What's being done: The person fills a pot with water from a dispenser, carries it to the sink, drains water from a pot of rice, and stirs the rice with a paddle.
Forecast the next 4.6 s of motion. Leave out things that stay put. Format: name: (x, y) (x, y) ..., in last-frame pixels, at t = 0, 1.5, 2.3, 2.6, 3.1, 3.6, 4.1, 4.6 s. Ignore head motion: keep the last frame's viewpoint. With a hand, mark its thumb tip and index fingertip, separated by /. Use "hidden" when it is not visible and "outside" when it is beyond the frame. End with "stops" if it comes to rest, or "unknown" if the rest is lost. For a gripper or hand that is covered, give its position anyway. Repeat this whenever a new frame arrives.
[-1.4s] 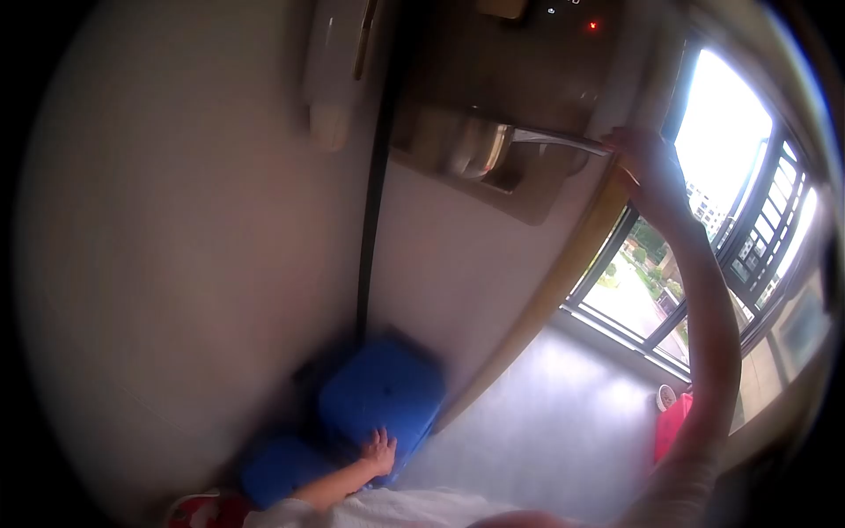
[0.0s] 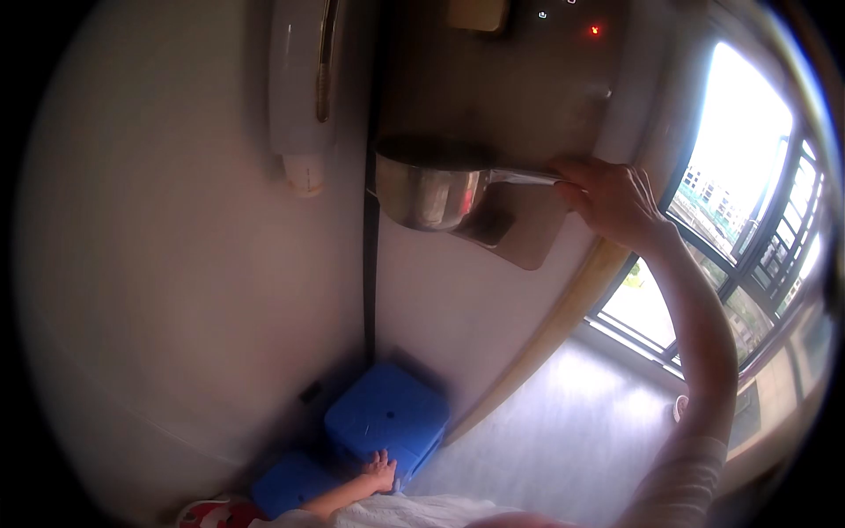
left hand: (386, 480)/(394, 461) (393, 484)/(396, 463) (386, 483)/(394, 462) (386, 483)/(394, 463) (386, 483)/(393, 463) (385, 482)/(394, 462) (386, 481)/(393, 463) (385, 448)/(386, 430)
right hand: (560, 184)/(556, 168) (560, 189)/(566, 184) (550, 184)/(552, 156) (549, 182)/(554, 157) (548, 185)/(563, 171) stops

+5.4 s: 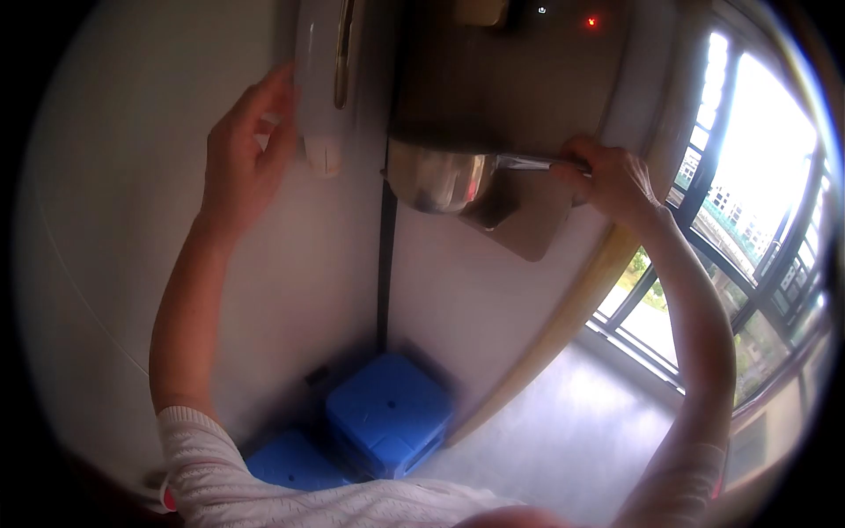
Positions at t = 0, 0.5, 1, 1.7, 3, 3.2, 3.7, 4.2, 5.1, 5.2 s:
left hand: (288, 118)/(297, 59) (337, 26)/outside (378, 19)/outside (359, 37)/outside (372, 48)/outside (387, 48)/outside (501, 44)/outside (518, 54)/(525, 11) (533, 65)/(532, 19) (534, 61)/(530, 20)
right hand: (555, 167)/(571, 161) (556, 168)/(571, 160) (556, 169)/(570, 161) (555, 169)/(557, 147) (553, 169)/(556, 154) stops

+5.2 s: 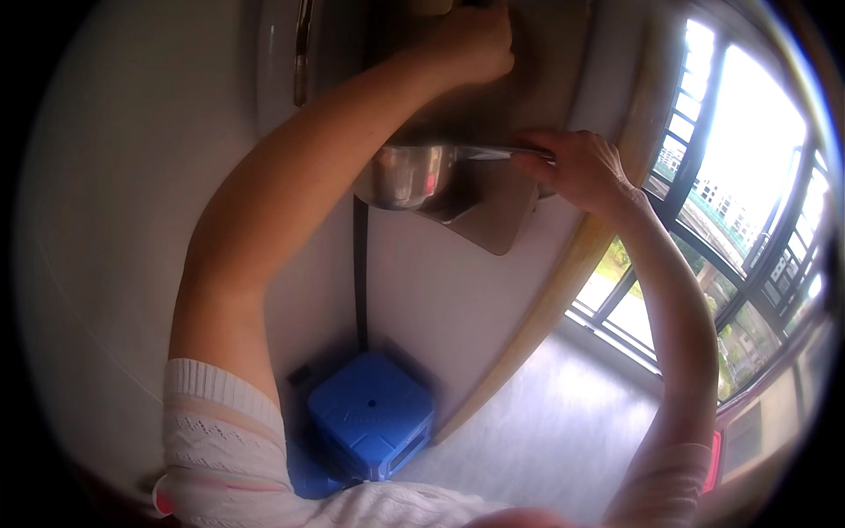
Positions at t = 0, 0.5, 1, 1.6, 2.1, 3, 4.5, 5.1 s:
steel saucepan with long handle: (407, 173) (408, 171) (411, 172) (413, 174) (417, 178) (384, 154) stops
left hand: (488, 46)/(485, 5) (484, 38)/(481, 1) (490, 38)/outside (499, 42)/(499, 6) (527, 41)/(540, 6) (343, 429)/(344, 411) (346, 435)/(351, 418) (347, 435)/(350, 419)
right hand: (516, 157)/(522, 142) (513, 158)/(519, 141) (515, 159)/(522, 142) (515, 159)/(520, 140) (516, 160)/(518, 141) (491, 142)/(498, 129) stops

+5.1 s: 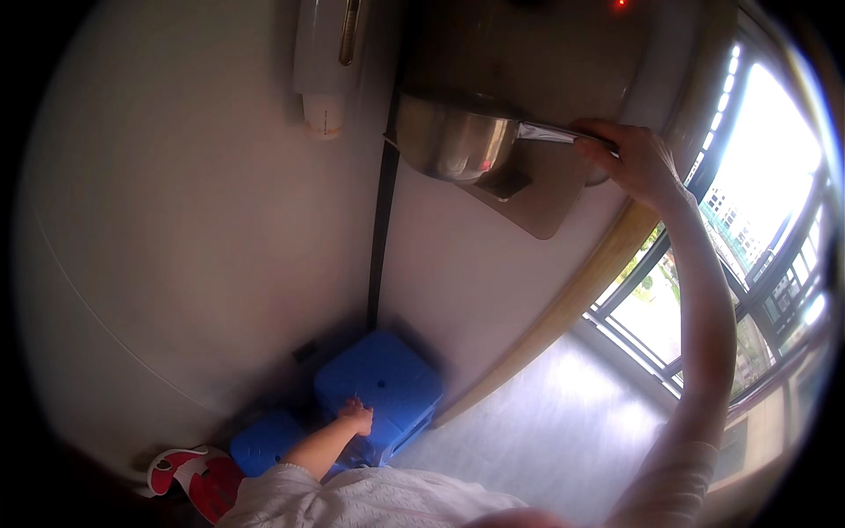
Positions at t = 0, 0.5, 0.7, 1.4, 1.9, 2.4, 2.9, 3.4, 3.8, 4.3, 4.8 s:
steel saucepan with long handle: (457, 137) (459, 139) (458, 138) (455, 137) (453, 145) (451, 150) stops
right hand: (582, 144)/(581, 127) (583, 147)/(584, 132) (582, 146)/(582, 131) (580, 146)/(579, 131) (576, 149)/(577, 135) (572, 156)/(575, 142) stops

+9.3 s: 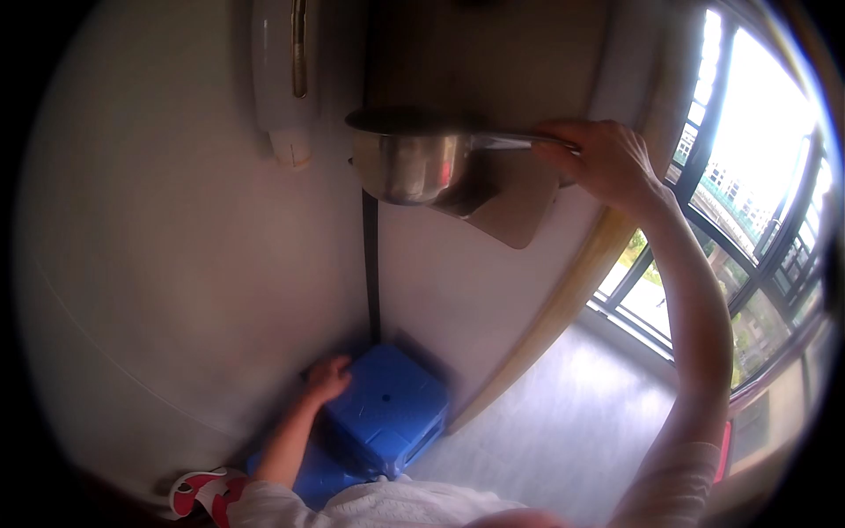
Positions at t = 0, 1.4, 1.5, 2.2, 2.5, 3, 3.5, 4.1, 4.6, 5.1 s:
steel saucepan with long handle: (411, 157) (410, 169) (411, 169) (424, 180) (422, 180) (410, 162) (421, 129) (426, 124) (431, 121) (433, 120)
left hand: (348, 375)/(346, 359) (485, 1)/outside (489, 2)/outside (541, 27)/outside (537, 15)/outside (351, 367)/(356, 348) (322, 441)/(328, 434) (326, 441)/(333, 436) (332, 442)/(339, 437) unknown
right hand: (537, 146)/(541, 135) (539, 158)/(545, 142) (539, 159)/(545, 143) (543, 162)/(546, 150) (537, 159)/(545, 141) (542, 147)/(548, 132) (545, 116)/(564, 117) (514, 119)/(562, 114) (520, 118)/(569, 116) (520, 118)/(572, 119)

